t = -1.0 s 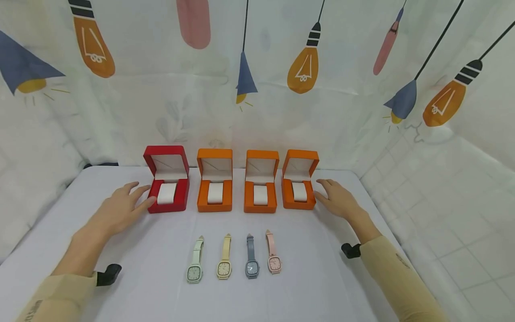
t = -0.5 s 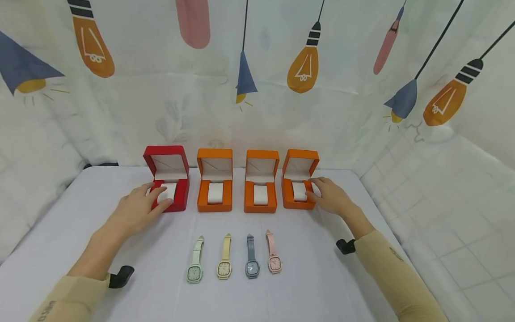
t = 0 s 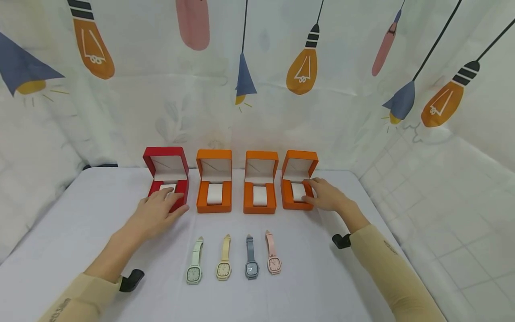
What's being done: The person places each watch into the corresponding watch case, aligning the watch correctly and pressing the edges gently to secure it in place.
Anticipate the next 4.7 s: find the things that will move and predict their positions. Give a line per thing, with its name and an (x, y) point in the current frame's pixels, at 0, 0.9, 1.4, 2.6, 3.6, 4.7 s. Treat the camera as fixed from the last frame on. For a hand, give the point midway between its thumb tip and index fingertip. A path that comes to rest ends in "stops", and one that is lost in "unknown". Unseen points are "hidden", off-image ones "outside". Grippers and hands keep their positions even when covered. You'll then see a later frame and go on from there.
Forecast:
left hand: (174, 205) (204, 214) (212, 220) (228, 229) (236, 234) (254, 246)
right hand: (297, 191) (292, 194) (292, 195) (294, 191) (296, 190) (289, 199)

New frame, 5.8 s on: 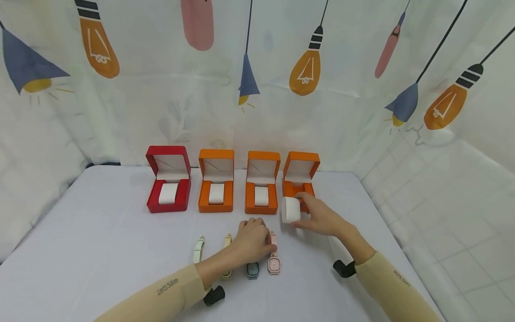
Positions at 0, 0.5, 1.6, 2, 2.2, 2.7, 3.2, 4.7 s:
white watch cushion: (291, 210) (292, 210) (291, 211) (293, 211) (293, 212) (291, 212) (286, 216) (280, 218)
pink wristwatch: (274, 256) (273, 249) (274, 240) (275, 239) (275, 236) (272, 230) (269, 224) (268, 221)
left hand: (265, 252) (266, 245) (269, 237) (271, 236) (271, 233) (267, 226) (263, 219) (261, 215)
right hand: (285, 213) (286, 214) (285, 216) (286, 214) (287, 213) (286, 214) (281, 216) (272, 218)

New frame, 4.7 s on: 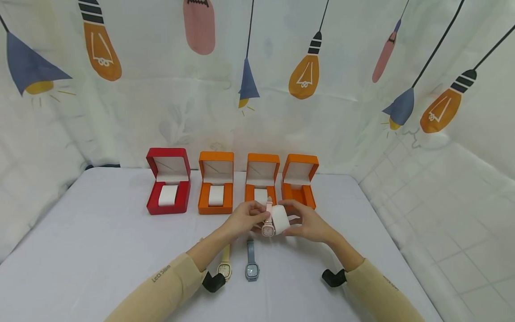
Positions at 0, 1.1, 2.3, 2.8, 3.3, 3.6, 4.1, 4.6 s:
white watch cushion: (280, 219) (277, 217) (277, 215) (276, 216) (275, 215) stops
pink wristwatch: (268, 222) (266, 220) (266, 218) (265, 219) (263, 218) (262, 218) (261, 216) (259, 215)
left hand: (261, 216) (258, 217) (256, 223) (255, 223) stops

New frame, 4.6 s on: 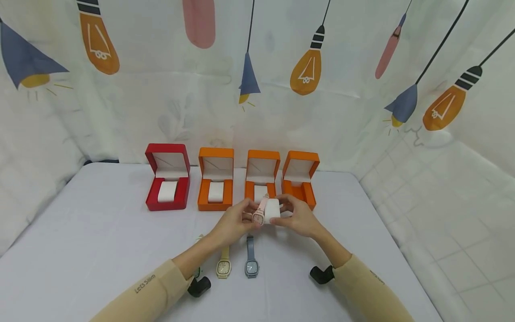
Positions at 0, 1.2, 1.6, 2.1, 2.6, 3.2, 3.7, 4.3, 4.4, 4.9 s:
left hand: (252, 221) (250, 220) (250, 219) (250, 217) (248, 214) (247, 213) (247, 210) (246, 213) stops

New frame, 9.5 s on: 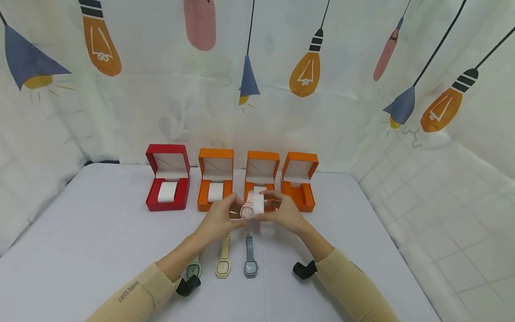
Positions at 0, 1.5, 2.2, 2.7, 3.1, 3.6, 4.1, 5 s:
left hand: (237, 218) (236, 212) (234, 212) (233, 205) (235, 200) (235, 203) (234, 205) (233, 207)

